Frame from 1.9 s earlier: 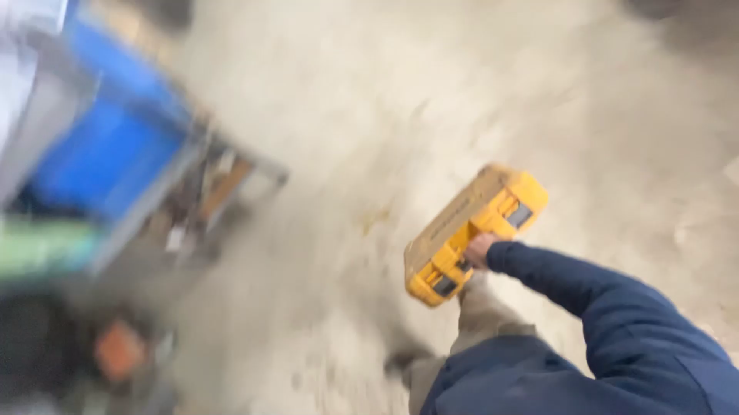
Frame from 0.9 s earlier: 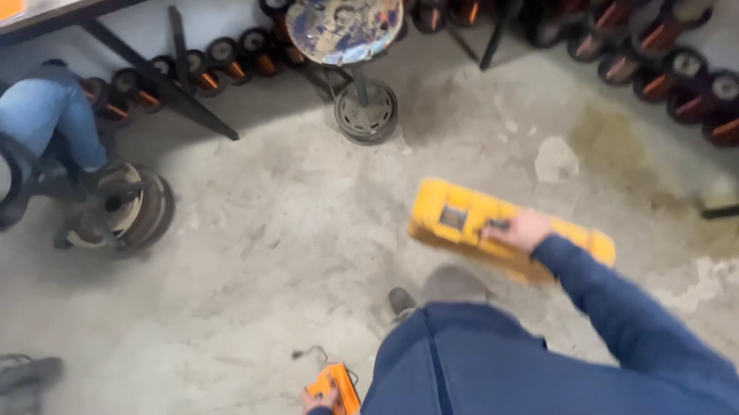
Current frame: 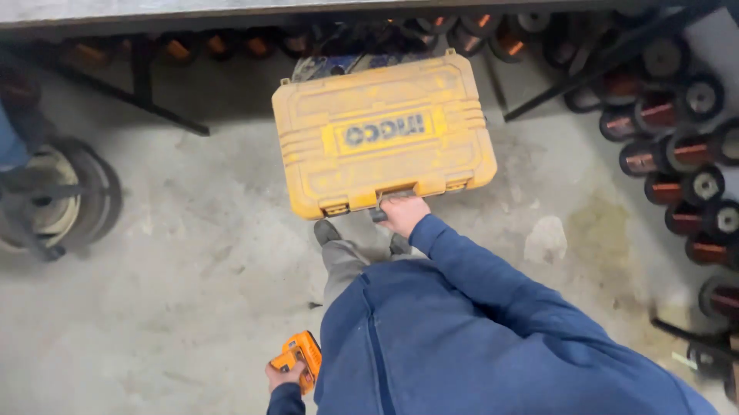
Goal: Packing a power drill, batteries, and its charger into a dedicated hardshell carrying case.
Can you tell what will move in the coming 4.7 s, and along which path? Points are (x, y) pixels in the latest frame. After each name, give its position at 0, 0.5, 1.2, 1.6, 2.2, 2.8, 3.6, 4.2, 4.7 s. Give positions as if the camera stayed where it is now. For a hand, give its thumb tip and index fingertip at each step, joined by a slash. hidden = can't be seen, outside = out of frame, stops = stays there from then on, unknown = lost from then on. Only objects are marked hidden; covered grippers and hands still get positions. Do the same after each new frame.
yellow hardshell tool case: (385, 133) (370, 96) (362, 108) (375, 89) (375, 89) (367, 95) (380, 242) (379, 223) (385, 231)
orange corded battery charger: (306, 355) (239, 272) (265, 267) (277, 266) (271, 284) (205, 299) (216, 332) (258, 352) (266, 342)
orange and black battery pack: (286, 364) (218, 273) (241, 265) (257, 269) (254, 282) (182, 303) (194, 332) (239, 352) (248, 341)
worn blue swivel stool: (341, 65) hidden hidden hidden hidden hidden (367, 167) (368, 175) (368, 175)
left hand: (304, 353)/(275, 351) (235, 276)/(212, 258) (256, 273)/(234, 251) (271, 277)/(246, 258) (269, 287)/(246, 273) (198, 314)/(174, 291) (212, 339)/(192, 315) (252, 360)/(232, 334) (260, 351)/(238, 327)
right hand: (379, 220)/(387, 207) (362, 186)/(364, 170) (437, 173)/(432, 174) (378, 194)/(382, 181) (382, 191)/(382, 189) (406, 158)/(393, 140) (406, 248)/(395, 232) (492, 284)/(487, 270) (477, 280)/(487, 268)

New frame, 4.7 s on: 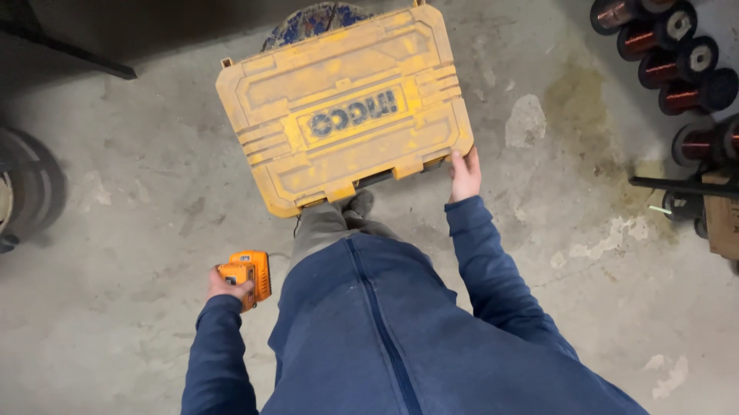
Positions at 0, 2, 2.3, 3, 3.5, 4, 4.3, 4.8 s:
orange corded battery charger: (255, 273) (336, 269) (347, 283) (314, 249) (354, 253) (515, 224) (565, 225) (597, 231)
orange and black battery pack: (234, 276) (322, 280) (333, 297) (282, 273) (321, 281) (478, 222) (534, 224) (569, 242)
left hand: (251, 282)/(220, 265) (339, 280)/(303, 275) (352, 296)/(317, 295) (287, 283)/(269, 237) (325, 300)/(291, 235) (481, 260)/(456, 215) (530, 257)/(514, 221) (553, 273)/(559, 250)

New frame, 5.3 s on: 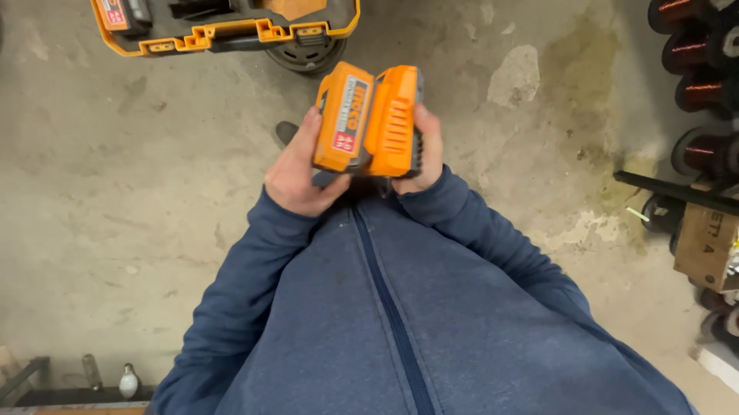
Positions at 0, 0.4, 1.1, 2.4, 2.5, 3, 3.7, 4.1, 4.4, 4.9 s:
orange corded battery charger: (397, 122) (360, 186) (407, 220) (413, 192) (403, 175) (400, 177) (393, 197) (398, 194) (403, 192) (449, 175)
orange and black battery pack: (344, 119) (317, 148) (348, 177) (358, 199) (358, 192) (355, 203) (349, 215) (360, 216) (363, 213) (406, 194)
left hand: (341, 168)/(311, 115) (300, 183)/(297, 141) (328, 238)/(313, 160) (361, 186)/(369, 171) (362, 172)/(366, 171) (372, 188)/(366, 153) (337, 173)/(347, 164) (351, 177)/(355, 161) (347, 172)/(351, 161) (422, 176)/(417, 140)
right hand: (425, 109)/(385, 99) (382, 188)/(368, 127) (442, 230)/(427, 165) (440, 273)/(441, 148) (401, 228)/(409, 123) (413, 188)/(387, 119) (400, 222)/(382, 150) (409, 217)/(378, 143) (414, 210)/(375, 145) (459, 190)/(428, 121)

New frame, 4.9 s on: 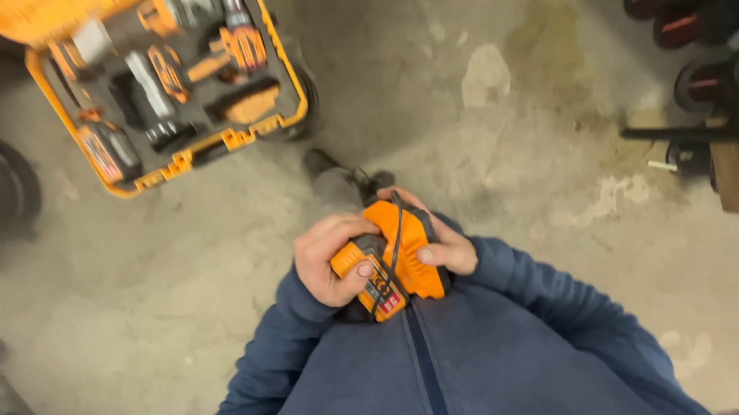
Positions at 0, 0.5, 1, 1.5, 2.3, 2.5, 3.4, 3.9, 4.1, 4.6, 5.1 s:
orange corded battery charger: (410, 246) (488, 115) outside outside outside outside outside hidden outside outside outside
orange and black battery pack: (372, 280) (431, 137) outside outside outside outside outside outside outside outside outside
left hand: (378, 263)/(372, 226) (439, 96)/(450, 81) outside outside outside outside outside outside outside outside outside
right hand: (423, 257)/(385, 193) (496, 126)/(470, 83) outside outside outside outside outside outside outside outside outside

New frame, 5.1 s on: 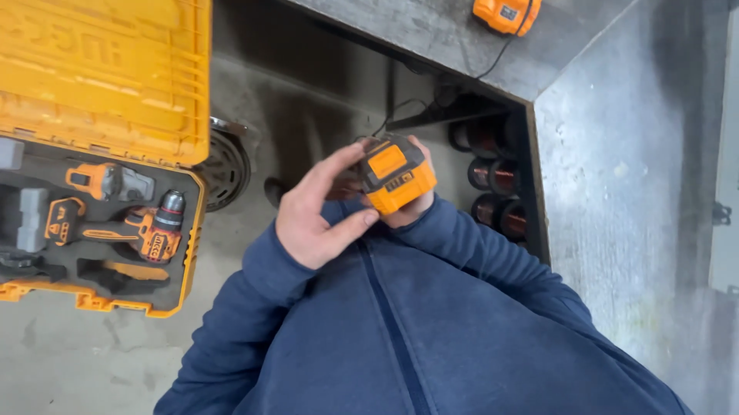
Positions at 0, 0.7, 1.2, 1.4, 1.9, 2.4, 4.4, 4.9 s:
orange and black battery pack: (396, 174) (367, 207) (370, 240) (376, 239) (388, 234) (397, 239) (162, 260) (170, 258)
translucent plastic battery cover: (9, 153) (9, 153) hidden hidden hidden hidden outside (0, 146)
left hand: (372, 218)/(359, 149) (359, 228)/(346, 165) (363, 270)/(364, 220) (367, 267)/(366, 221) (377, 258)/(380, 217) (388, 267)/(392, 232) (22, 155)/(13, 119) (9, 155)/(1, 121)
right hand: (418, 136)/(372, 140) (411, 176)/(363, 149) (387, 190)/(357, 173) (376, 188)/(351, 179) (416, 197)/(385, 183) (416, 204)/(386, 190) (157, 262)/(171, 219) (179, 261)/(185, 211)

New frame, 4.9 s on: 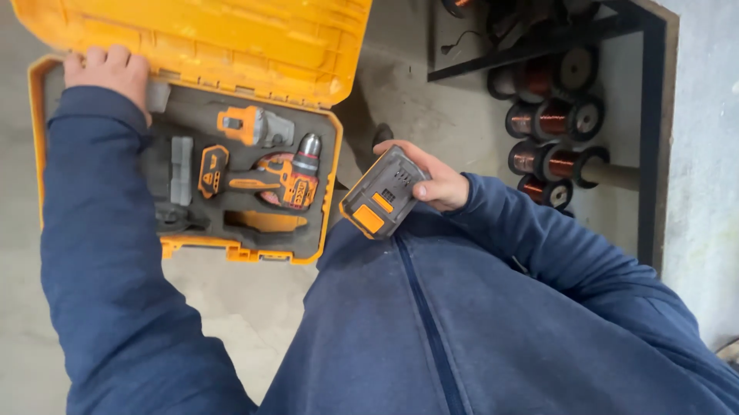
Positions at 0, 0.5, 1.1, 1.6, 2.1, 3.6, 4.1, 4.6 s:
orange and black battery pack: (385, 193) (426, 172) (408, 182) (405, 155) (419, 163) (464, 123) (223, 217) (149, 165)
translucent plastic battery cover: (157, 97) (197, 106) (318, 187) (386, 173) (393, 166) (432, 138) (206, 222) (117, 162)
left hand: (142, 113)/(134, 74) (193, 104)/(192, 92) (315, 197)/(300, 179) (402, 205)/(358, 158) (408, 197)/(371, 148) (458, 209)/(386, 124) (238, 242)/(180, 208) (130, 183)/(112, 165)
right hand: (420, 189)/(377, 148) (468, 175)/(421, 126) (450, 178)/(371, 183) (439, 183)/(380, 138) (445, 194)/(387, 144) (490, 156)/(427, 79) (334, 235)/(303, 193) (318, 244)/(302, 219)

